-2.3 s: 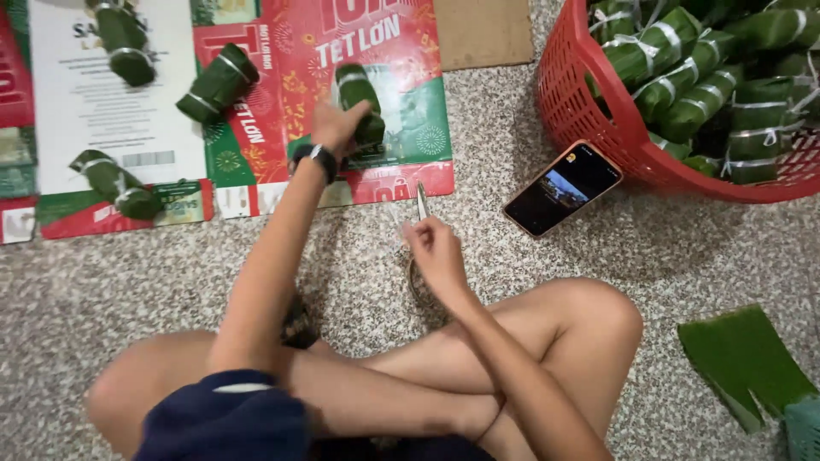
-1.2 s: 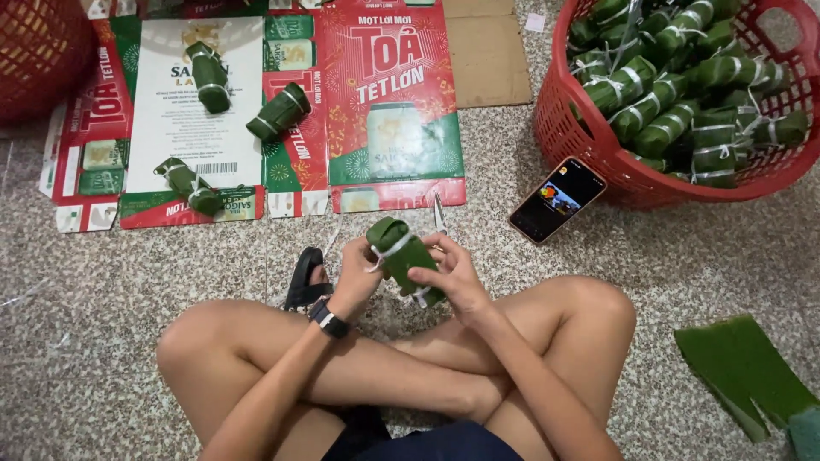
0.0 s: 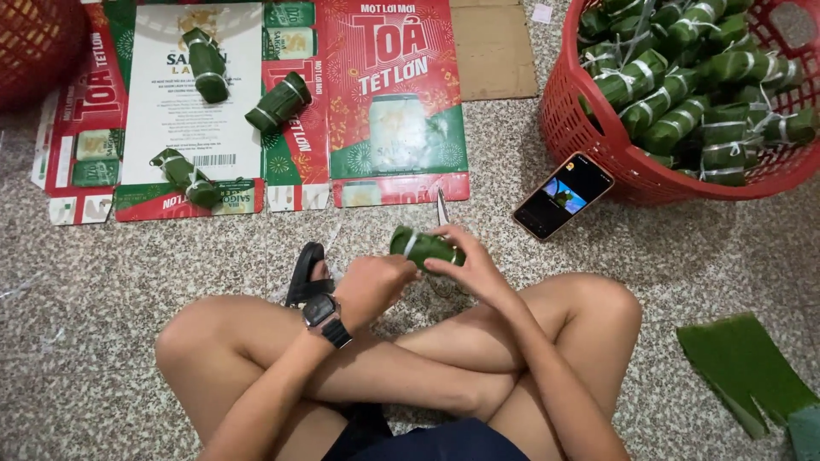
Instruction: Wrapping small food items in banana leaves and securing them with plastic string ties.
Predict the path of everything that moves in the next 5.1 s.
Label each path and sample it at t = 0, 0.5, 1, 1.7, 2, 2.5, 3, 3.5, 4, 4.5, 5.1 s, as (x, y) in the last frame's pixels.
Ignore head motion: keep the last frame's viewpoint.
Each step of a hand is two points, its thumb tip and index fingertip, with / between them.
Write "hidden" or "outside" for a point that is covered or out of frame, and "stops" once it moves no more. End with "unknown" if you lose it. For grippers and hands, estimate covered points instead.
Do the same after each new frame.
banana leaf parcel: (427, 251) (401, 307) (425, 237) (421, 236) (411, 241) (430, 229) (435, 228) (427, 226) (426, 223) (403, 227) (404, 244)
translucent plastic string: (413, 260) (406, 276) (426, 242) (426, 250) (414, 258) (429, 237) (435, 238) (434, 240) (437, 234) (407, 235) (418, 238)
left hand: (405, 267)/(403, 282) (418, 261)/(398, 253) (411, 248)/(414, 242) (421, 243)/(421, 244) (420, 229)/(413, 230) (411, 228)/(416, 236) (431, 233)/(407, 254) (427, 230)/(423, 234) (421, 237)/(410, 259) (388, 235)/(391, 239) (404, 249)/(416, 241)
right hand: (424, 265)/(428, 233) (410, 323)/(405, 284) (438, 235)/(448, 222) (413, 252)/(436, 238) (407, 255)/(425, 235) (424, 240)/(444, 224) (433, 237)/(451, 226) (425, 237)/(441, 222) (430, 227)/(440, 219) (405, 228)/(412, 221) (420, 240)/(420, 248)

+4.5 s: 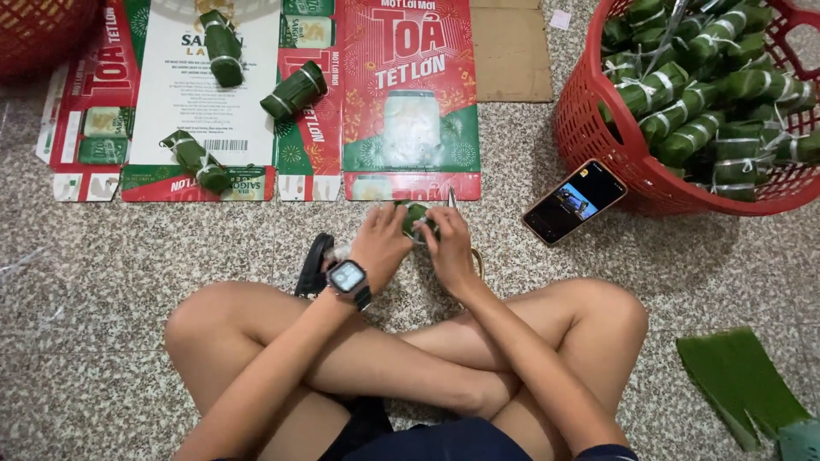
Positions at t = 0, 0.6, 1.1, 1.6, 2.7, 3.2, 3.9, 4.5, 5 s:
banana leaf parcel: (415, 222) (415, 239) (422, 240) (423, 242) (420, 237) (424, 233) (424, 234) (433, 227) (425, 237)
translucent plastic string: (419, 230) (430, 233) (428, 229) (433, 229) (426, 223) (437, 229) (436, 231) (450, 238) (436, 238)
left hand: (400, 229)/(403, 233) (415, 243)/(428, 237) (422, 229)/(423, 222) (428, 242)/(435, 238) (420, 225)/(420, 229) (425, 240)/(421, 235) (430, 243)/(424, 237) (440, 246)/(441, 263) (424, 234)/(432, 241)
right hand: (417, 223)/(424, 216) (431, 236)/(430, 243) (434, 230)/(439, 234) (434, 223)/(437, 229) (431, 229)/(437, 235) (437, 227)/(438, 229) (440, 221)/(444, 226) (459, 223)/(453, 226) (444, 222)/(448, 228)

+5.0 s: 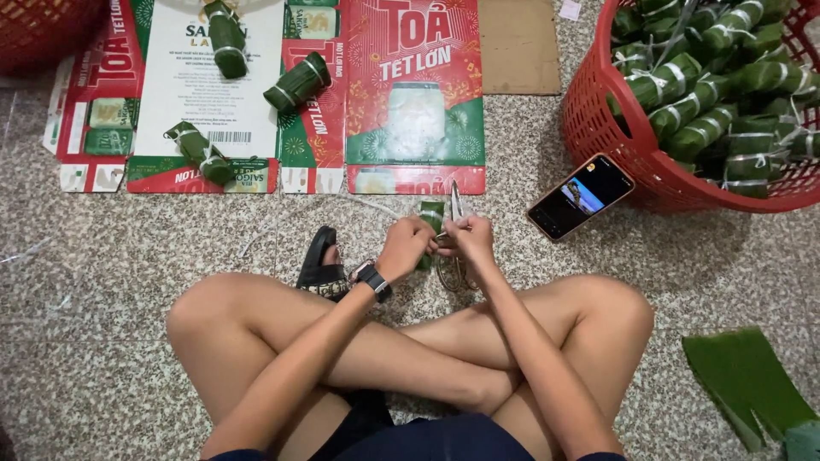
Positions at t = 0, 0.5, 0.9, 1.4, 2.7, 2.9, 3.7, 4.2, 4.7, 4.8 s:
banana leaf parcel: (429, 234) (436, 256) (439, 248) (426, 231) stops
translucent plastic string: (441, 236) (444, 227) (439, 221) (437, 223) (411, 239) (411, 239) (403, 238) (397, 233) (414, 225) (427, 214)
left hand: (428, 232)/(436, 239) (426, 241)/(438, 255) (418, 221)/(432, 227) (427, 216)/(429, 221) (426, 232)/(427, 233) (426, 229)/(428, 231) (426, 224)/(427, 221) (422, 225)/(427, 228) stops
right hand: (449, 219)/(453, 226) (454, 192)/(447, 198) (465, 194)/(461, 201) (463, 202)/(458, 211) (427, 240)/(431, 245) (429, 241)/(429, 242) (428, 230)/(429, 229) (427, 230)/(427, 230) (433, 227)/(429, 217) (429, 225)/(432, 215)

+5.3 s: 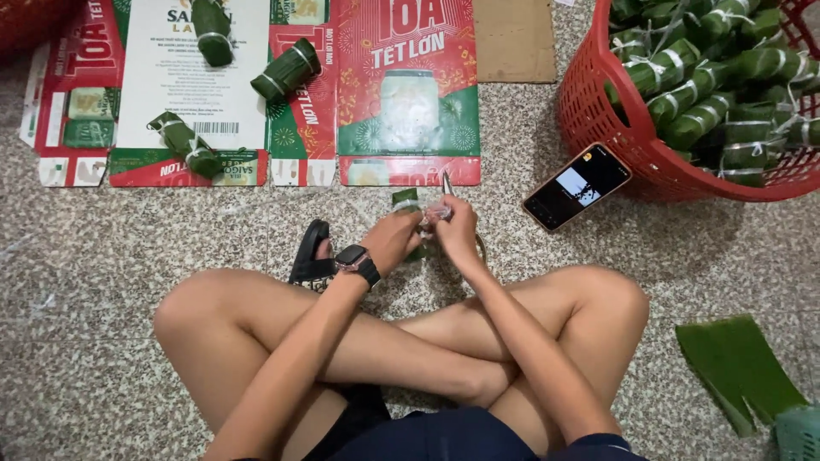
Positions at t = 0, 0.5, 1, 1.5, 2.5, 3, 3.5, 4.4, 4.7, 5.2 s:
banana leaf parcel: (410, 223) (427, 208) (413, 186) (415, 183) (411, 221) (413, 225) (418, 225) (407, 223) (405, 224) (412, 212)
translucent plastic string: (432, 214) (394, 237) (380, 271) (375, 290) (403, 221) (400, 198) (386, 218) (356, 221) stops
left hand: (419, 230)/(421, 223) (414, 213)/(409, 217) (438, 199)/(403, 192) (417, 196)/(407, 193) (422, 218)/(412, 216) (419, 214)/(415, 217) (412, 208)/(411, 215) (398, 198)/(401, 201) (394, 199)/(401, 199) (394, 192)/(396, 195)
right hand: (426, 213)/(431, 211) (409, 231)/(403, 239) (412, 265)/(386, 273) (412, 284)/(382, 293) (418, 189)/(411, 189) (416, 225)/(424, 220) (416, 224)/(415, 227) (416, 210)/(418, 222) (412, 205)/(412, 214) (423, 216)/(420, 229)

